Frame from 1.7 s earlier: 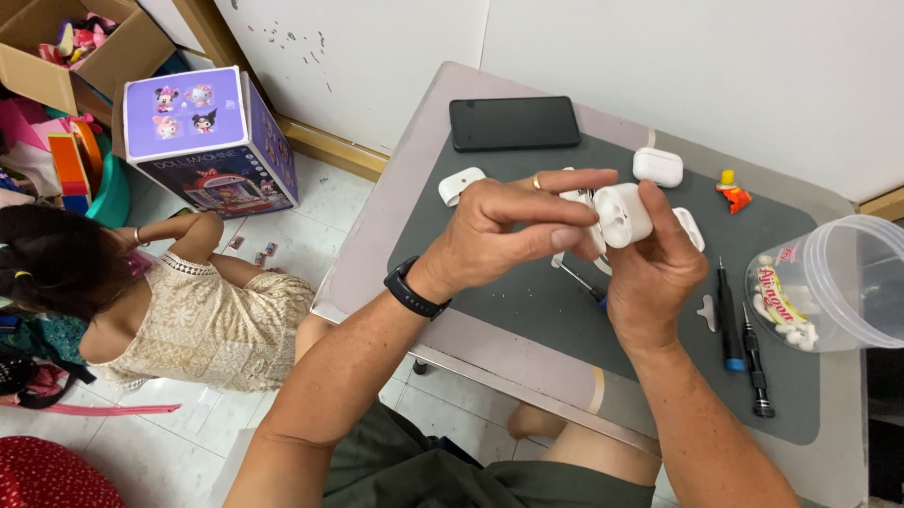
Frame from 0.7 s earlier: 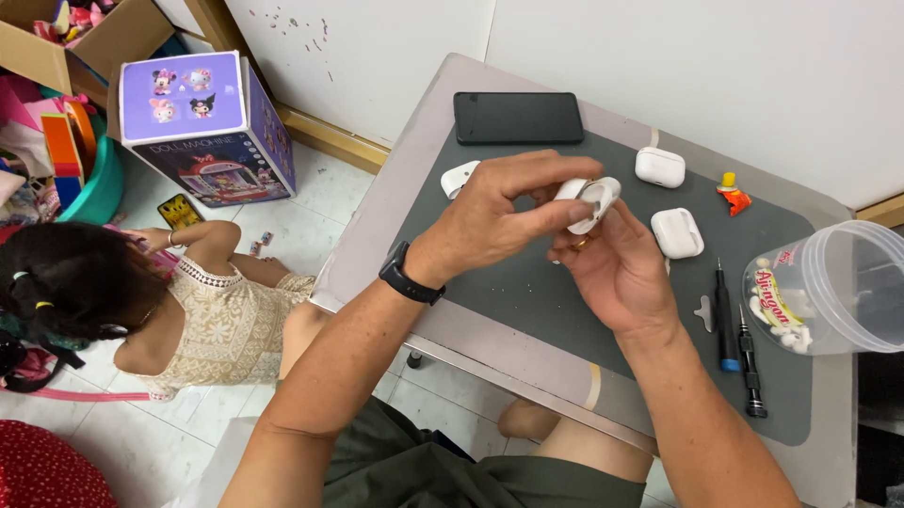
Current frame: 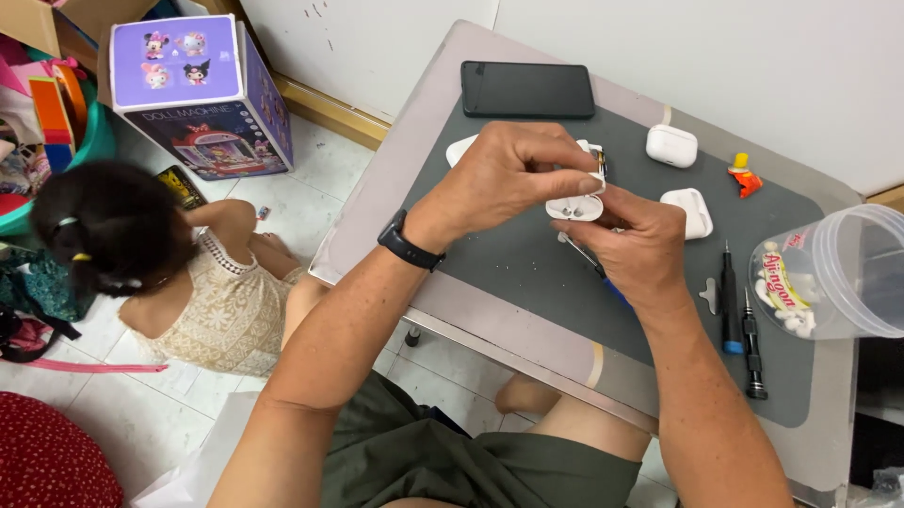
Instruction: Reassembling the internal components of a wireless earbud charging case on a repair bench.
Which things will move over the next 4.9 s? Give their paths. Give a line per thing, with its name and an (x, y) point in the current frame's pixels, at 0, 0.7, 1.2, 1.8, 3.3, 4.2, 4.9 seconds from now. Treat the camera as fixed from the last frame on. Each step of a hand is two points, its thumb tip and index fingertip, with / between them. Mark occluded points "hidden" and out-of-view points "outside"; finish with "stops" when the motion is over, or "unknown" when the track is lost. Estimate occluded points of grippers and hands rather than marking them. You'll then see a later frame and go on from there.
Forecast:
white earbud charging case: (576, 202) (588, 201) (589, 200) (595, 189) (579, 196) (577, 197) (591, 194)
left hand: (599, 184)/(608, 168) (592, 190)/(607, 164) (595, 182)/(609, 163) (589, 158)/(619, 160) (591, 164)/(605, 139) (591, 157)/(600, 122) (598, 174)/(614, 139)

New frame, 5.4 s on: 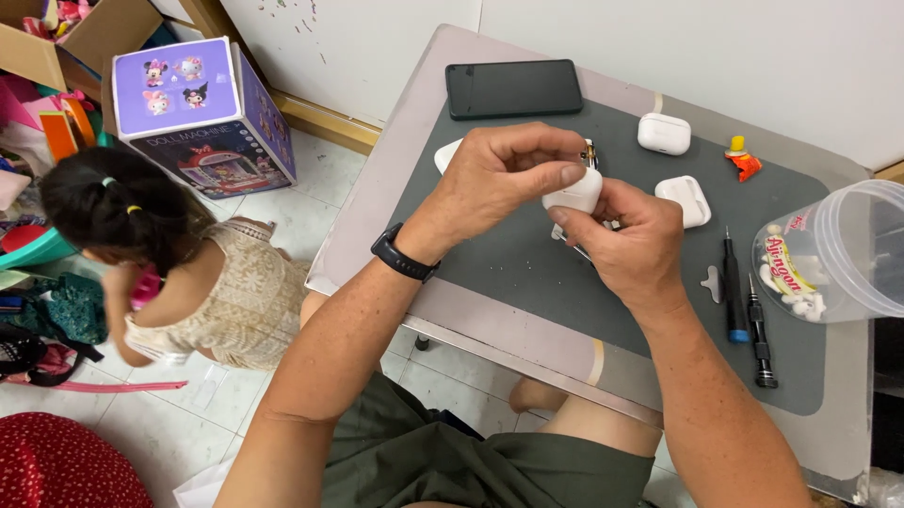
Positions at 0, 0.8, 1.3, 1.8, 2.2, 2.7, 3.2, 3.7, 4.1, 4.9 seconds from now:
white earbud charging case: (573, 190) (587, 176) (577, 170) (593, 183) (592, 195) (578, 189) (567, 196) (573, 180) (572, 173) (581, 181)
left hand: (578, 172)/(585, 146) (580, 162)/(608, 148) (584, 220)/(580, 134) (613, 228)/(605, 134) (599, 190)/(598, 154) (582, 195)/(589, 168) (582, 188)/(559, 183) (583, 167)/(572, 180) (590, 159)/(584, 164) (591, 153)/(583, 174)
right hand: (559, 212)/(572, 196) (579, 188)/(573, 195) (611, 179)/(612, 135) (604, 189)/(618, 142) (619, 180)/(604, 138) (567, 216)/(607, 129) (554, 222)/(602, 131) (556, 208)/(570, 167) (587, 181)/(570, 160) (607, 173)/(581, 198)

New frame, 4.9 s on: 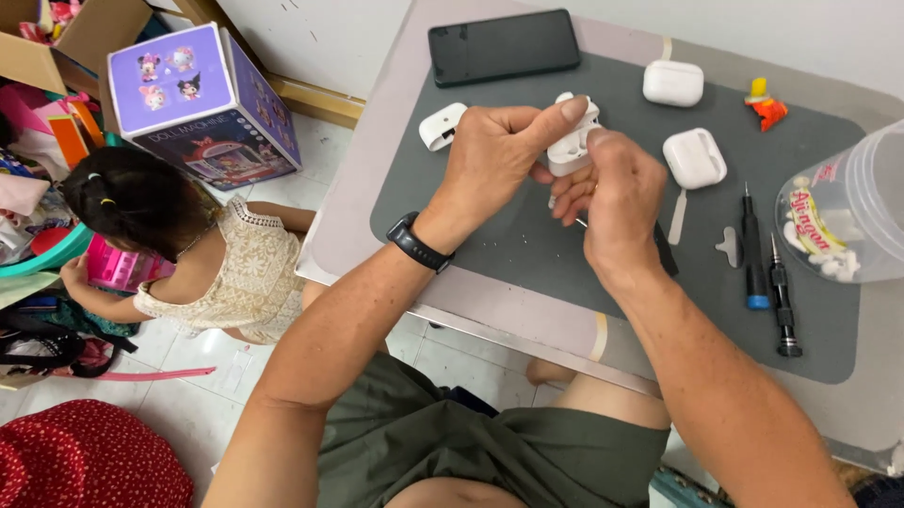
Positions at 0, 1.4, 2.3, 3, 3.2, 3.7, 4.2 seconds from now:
white earbud charging case: (571, 143) (580, 144) (544, 146) (546, 140) (543, 141) (563, 132) (562, 132)
left hand: (576, 110)/(572, 135) (594, 162)/(600, 94) (536, 93)/(547, 90) (534, 81)/(546, 98) (532, 74)/(547, 98) (562, 124)/(560, 72) (541, 92)/(560, 93)
right hand: (600, 132)/(574, 162) (608, 115)/(577, 149) (540, 170)/(536, 183) (542, 162)/(534, 176) (540, 163)/(532, 175) (559, 150)/(546, 167) (562, 153)/(547, 166)

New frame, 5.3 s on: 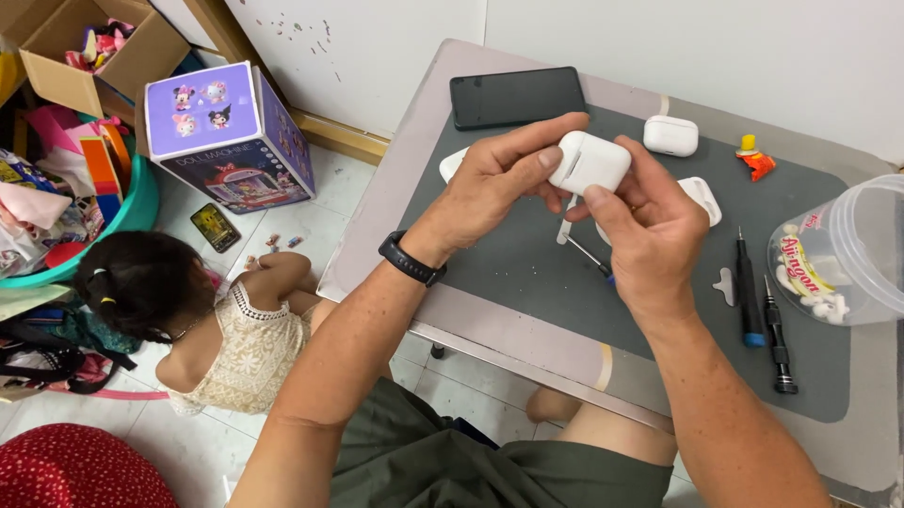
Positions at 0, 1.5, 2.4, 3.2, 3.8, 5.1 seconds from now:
white earbud charging case: (590, 165) (592, 169) (595, 169) (572, 175) (515, 194) (460, 268)
left hand: (553, 154)/(575, 116) (571, 160)/(589, 138) (577, 173)/(594, 160) (564, 156)/(576, 138) (559, 185)/(555, 149) (467, 268)/(464, 232)
right hand: (591, 194)/(619, 143) (581, 190)/(580, 182) (581, 188)/(578, 174) (569, 199)/(575, 176) (545, 226)/(543, 212) (474, 290)/(463, 276)

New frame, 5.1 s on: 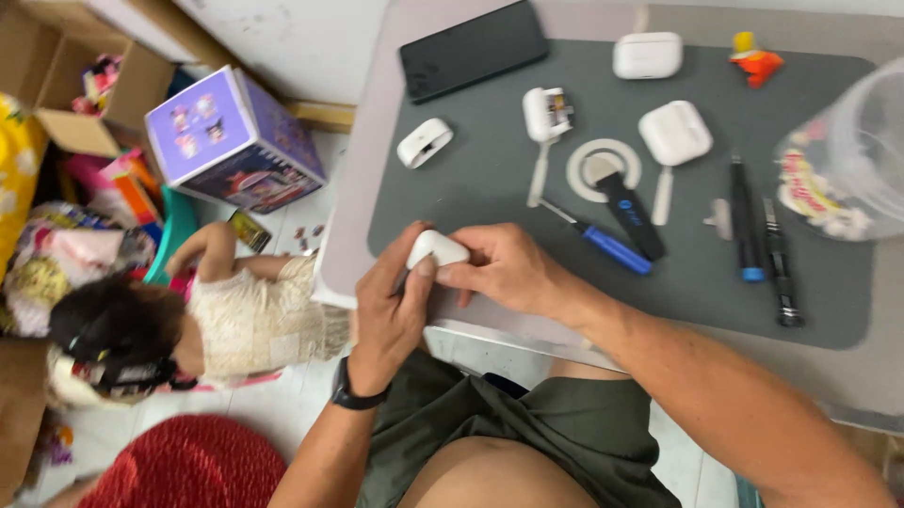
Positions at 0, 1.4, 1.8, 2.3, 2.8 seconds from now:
white earbud charging case: (438, 251) (620, 96) stops
earbud case inner assembly with circuit board: (547, 113) (516, 143) (470, 220) (470, 212) (470, 212)
white earbud case lid with hinge slot: (424, 143) (424, 143) (424, 143) (424, 143) (409, 163)
blue-handled screwdriver: (605, 241) (605, 241) (605, 241) (621, 241) (629, 241)
left hand: (427, 260)/(420, 224) (531, 163)/(531, 105) (494, 247)/(448, 163) (395, 216)/(378, 165) (398, 170)/(400, 148)
right hand: (442, 277)/(433, 263) (453, 296)/(459, 309) (549, 237)/(564, 204) (600, 251)/(607, 234) (611, 247)/(615, 234)

